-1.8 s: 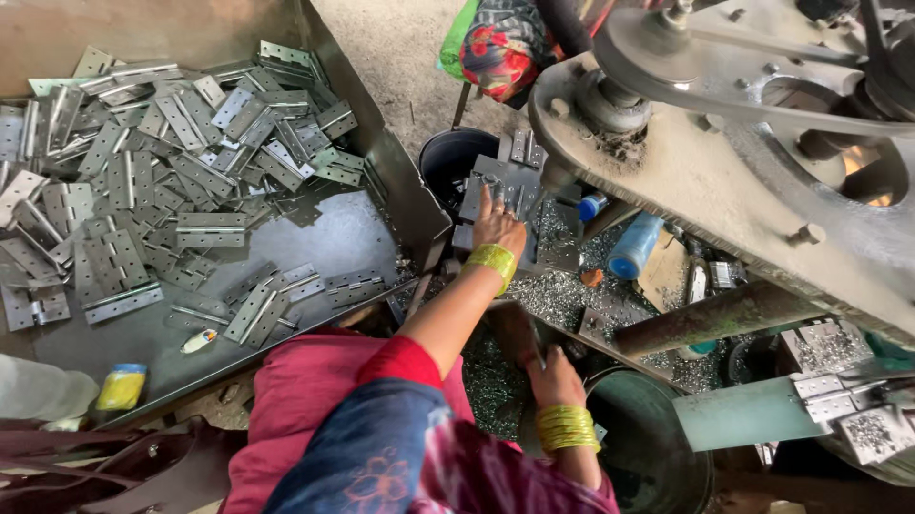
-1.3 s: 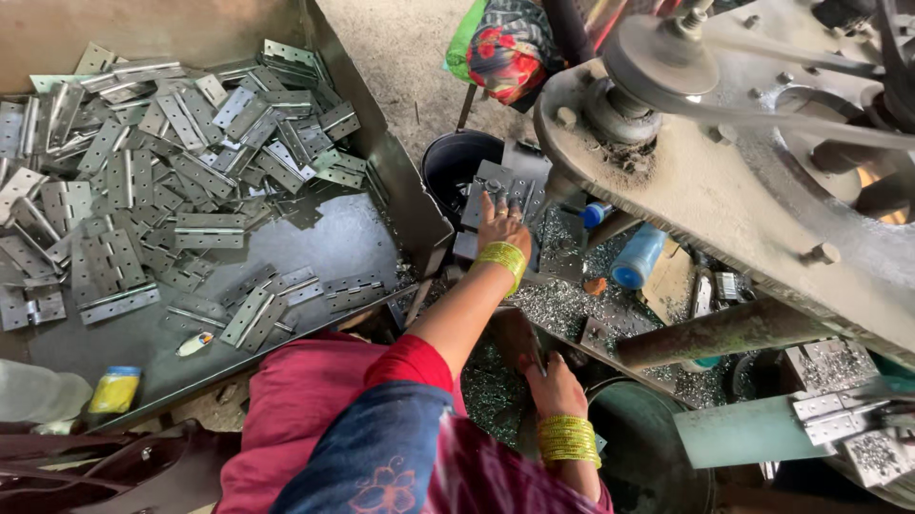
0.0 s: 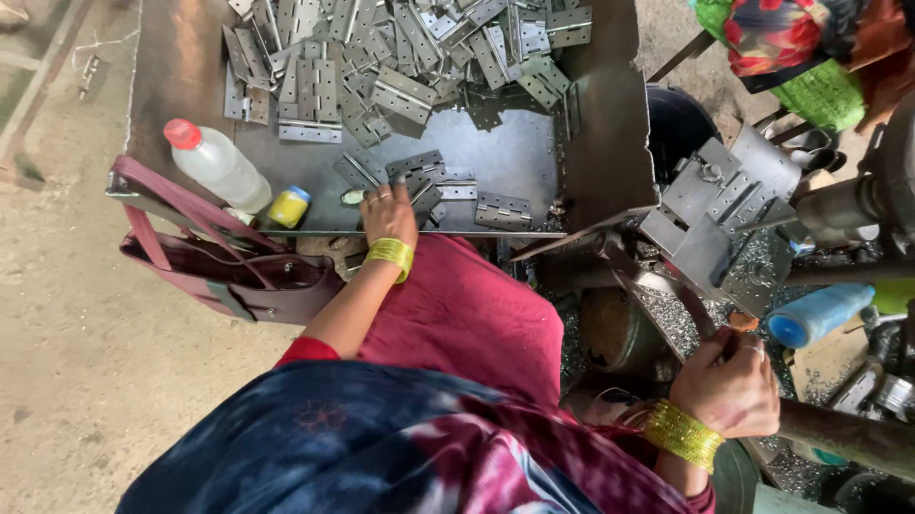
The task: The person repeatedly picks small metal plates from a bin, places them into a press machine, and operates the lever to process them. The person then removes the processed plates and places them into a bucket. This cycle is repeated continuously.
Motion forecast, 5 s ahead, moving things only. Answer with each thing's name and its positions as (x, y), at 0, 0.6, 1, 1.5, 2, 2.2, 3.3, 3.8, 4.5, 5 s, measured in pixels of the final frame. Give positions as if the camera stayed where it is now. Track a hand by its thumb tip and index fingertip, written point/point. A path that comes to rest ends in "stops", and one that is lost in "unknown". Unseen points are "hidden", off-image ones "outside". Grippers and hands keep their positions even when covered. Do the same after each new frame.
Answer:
curved metal press lever: (686, 300) (684, 308) (689, 314) (681, 316) (642, 327) (626, 339) (640, 340) stops
small stack of steel hinges: (417, 200) (421, 201) (649, 240) (690, 238) (702, 227) (704, 219) (714, 216) (709, 218) (715, 208) (730, 197)
left hand: (403, 201)/(398, 172) (406, 195)/(400, 179) (629, 240)/(641, 201) (663, 267)/(673, 245) (677, 256)/(679, 241) (677, 256)/(686, 236) (678, 258)/(685, 241) (675, 255)/(688, 240) (689, 244)/(695, 227) (704, 235)/(707, 218)
right hand: (725, 341)/(727, 340) (700, 336)/(706, 345) (690, 345)/(703, 350) (663, 356)/(689, 355) (627, 370)/(645, 376) (607, 373)/(622, 381) (619, 364)/(632, 374) (616, 364)/(626, 372) (616, 362)/(631, 373) (628, 362)/(640, 375)

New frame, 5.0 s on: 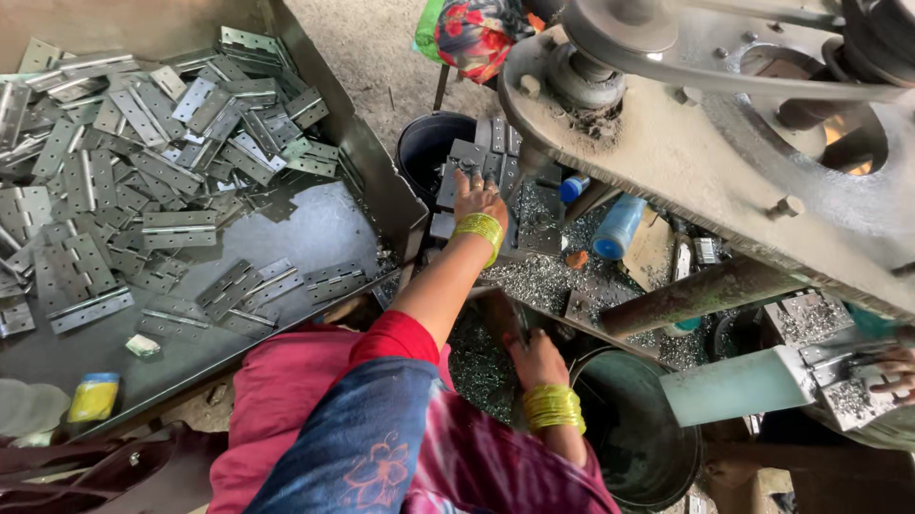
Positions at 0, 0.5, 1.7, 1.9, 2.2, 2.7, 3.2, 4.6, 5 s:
curved metal press lever: (508, 314) (511, 319) (506, 294) (509, 302) (504, 312) (509, 317) (505, 328) (510, 263) (501, 280)
small stack of steel hinges: (489, 174) (486, 176) (490, 230) (488, 217) (486, 204) (488, 193) (485, 183) hidden hidden
dark steel hinges: (229, 288) (229, 288) (229, 288) (229, 288) (229, 288) (229, 288) (229, 288) (232, 270) (329, 262)
left hand: (496, 211)/(493, 197) (490, 208)/(491, 190) (500, 259)/(490, 253) (493, 259)/(486, 247) (492, 234)/(488, 219) (496, 222)/(490, 207) (490, 212)/(491, 202) (232, 274)/(234, 270) (322, 259)/(325, 250)
right hand: (510, 342)/(529, 346) (504, 349)/(520, 350) (508, 325)/(531, 311) (509, 325)/(529, 311) (506, 340)/(527, 332) (508, 343)/(527, 344) (503, 354)/(516, 353) (548, 266)/(557, 275) (529, 302)/(536, 303)

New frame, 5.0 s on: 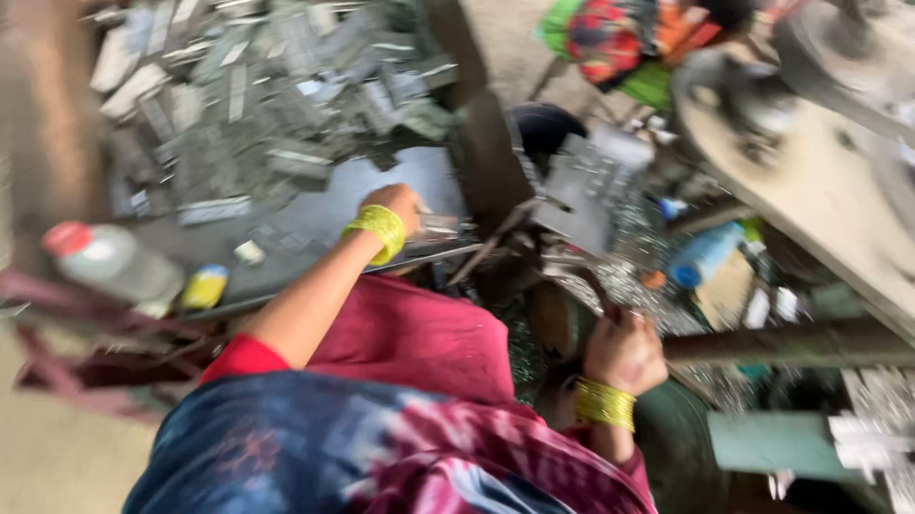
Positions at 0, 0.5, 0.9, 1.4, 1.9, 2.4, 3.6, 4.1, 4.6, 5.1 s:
curved metal press lever: (589, 283) (594, 292) (588, 296) (568, 324) (573, 320) (573, 317) (584, 301) (560, 326) stops
dark steel hinges: (433, 224) (611, 223) (594, 228) (586, 211) (593, 193) (598, 179) (588, 223) (592, 209) (590, 192) (593, 181)
left hand: (422, 219)/(426, 212) (589, 230)/(592, 219) (571, 252)/(568, 246) (578, 234)/(579, 224) (583, 229)/(580, 219) (588, 219)/(586, 207) (580, 246)/(581, 222) (579, 239)/(576, 223) (587, 217)/(593, 199) (583, 213)/(585, 198)
right hand: (613, 310)/(619, 313) (602, 324)/(610, 322) (578, 330)/(604, 319) (563, 352)/(575, 355) (566, 347)/(581, 355) (566, 348)/(580, 351) (572, 329)/(599, 324) (548, 362)/(564, 359) (557, 355)/(556, 356) (558, 350)/(571, 355)

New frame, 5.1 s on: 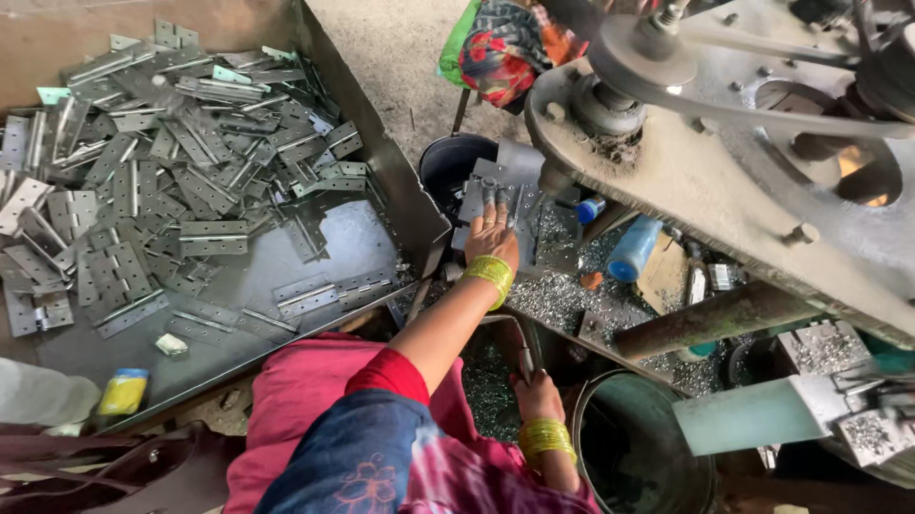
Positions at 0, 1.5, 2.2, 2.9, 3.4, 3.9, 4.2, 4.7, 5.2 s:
curved metal press lever: (519, 341) (514, 292) (527, 314) (518, 349) (521, 346) (521, 347) (523, 313) (523, 310) (517, 345)
shiny steel hinges: (306, 297) (359, 275) (510, 230) (505, 214) (501, 209) (507, 196) (520, 260) (505, 242) (501, 239)
left hand: (504, 231)/(504, 217) (353, 287)/(352, 277) (506, 268)/(502, 267) (511, 243)/(509, 226) (511, 232)/(516, 218) (518, 226)/(517, 208) (502, 271)/(515, 263) (514, 260)/(511, 242) (511, 252)/(511, 238)
right hand: (515, 371)/(531, 372) (539, 304)/(547, 304) (533, 332)/(549, 324) (517, 368)/(533, 372) (516, 372)/(531, 375) (511, 375)/(529, 376) (543, 326)/(559, 317) (539, 320)/(554, 318) (522, 366)/(535, 366)

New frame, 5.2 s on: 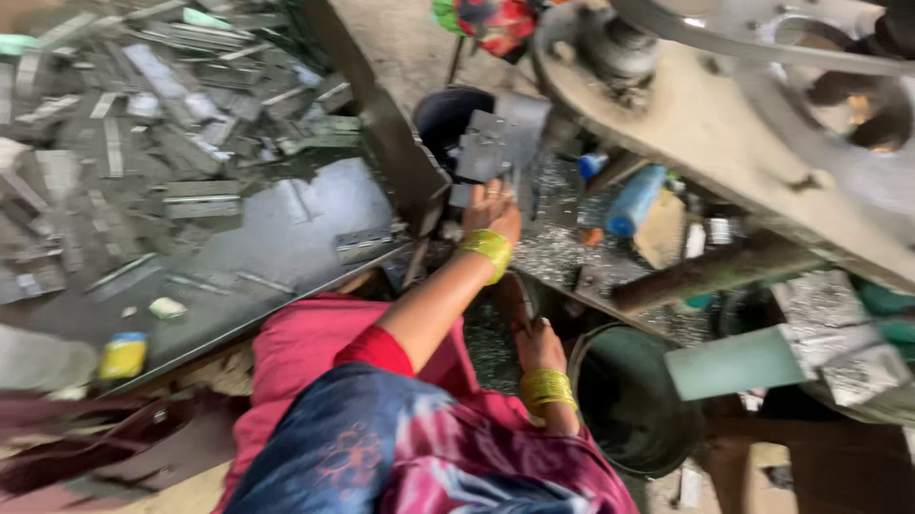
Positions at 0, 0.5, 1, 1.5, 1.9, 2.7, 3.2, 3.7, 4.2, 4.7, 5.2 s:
curved metal press lever: (518, 300) (521, 293) (524, 288) (524, 289) (528, 277) (524, 292) (523, 299) (520, 241) (519, 244) (531, 276) (517, 299)
shiny steel hinges: (502, 193) (505, 180) (510, 172) (511, 172) (512, 158) (509, 157) (514, 148) (514, 148) (514, 148) (514, 148) hidden
grey steel hinges: (365, 246) (365, 246) (365, 246) (365, 246) (365, 246) (365, 246) (365, 246) (381, 232) (366, 236) (517, 202) (501, 183)
left hand: (512, 207)/(511, 192) (509, 204)/(508, 203) (512, 207)/(507, 212) (501, 210)/(501, 206) (511, 196)/(505, 195) (508, 189)/(509, 180) (494, 195)/(500, 179) (385, 247)/(373, 206) (365, 231)/(350, 223) (513, 232)/(521, 215) (510, 216)/(504, 199)
right hand: (524, 320)/(536, 320) (525, 313)/(540, 318) (523, 317)/(539, 319) (524, 315)/(542, 315) (528, 311)/(547, 313) (529, 316)/(544, 313) (527, 324)/(541, 329) (556, 232)/(564, 232) (544, 246)/(554, 246) (534, 291)/(555, 278) (513, 323)/(529, 320)

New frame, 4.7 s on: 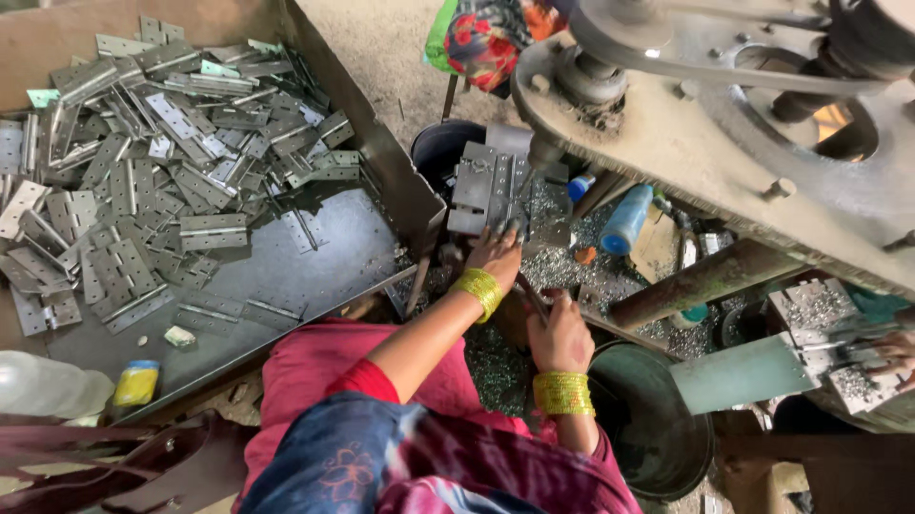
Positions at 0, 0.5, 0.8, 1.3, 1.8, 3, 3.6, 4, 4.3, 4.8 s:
curved metal press lever: (528, 293) (517, 319) (521, 309) (522, 314) (517, 326) (540, 289) (526, 287) (518, 315) stops
grey steel hinges: (510, 224) (495, 207) (496, 197) (503, 190) (499, 183) (525, 193) (501, 202) (495, 210) (498, 208) (496, 195)
left hand: (509, 252)/(516, 236) (505, 237)/(499, 222) (505, 237)/(499, 227) (508, 226)/(504, 214) (509, 205)/(505, 195) (535, 213)/(534, 212) (514, 231)/(503, 226) (507, 230)/(507, 213) (500, 241)/(493, 235) (507, 220)/(503, 214)
right hand: (531, 307)/(551, 294) (514, 342)/(529, 339) (521, 339)/(538, 338) (523, 343)/(536, 345) (516, 347)/(532, 352) (558, 269)/(564, 269) (540, 296)/(549, 293) (520, 336)/(538, 337) (517, 346)/(531, 346) (515, 348)/(531, 351)

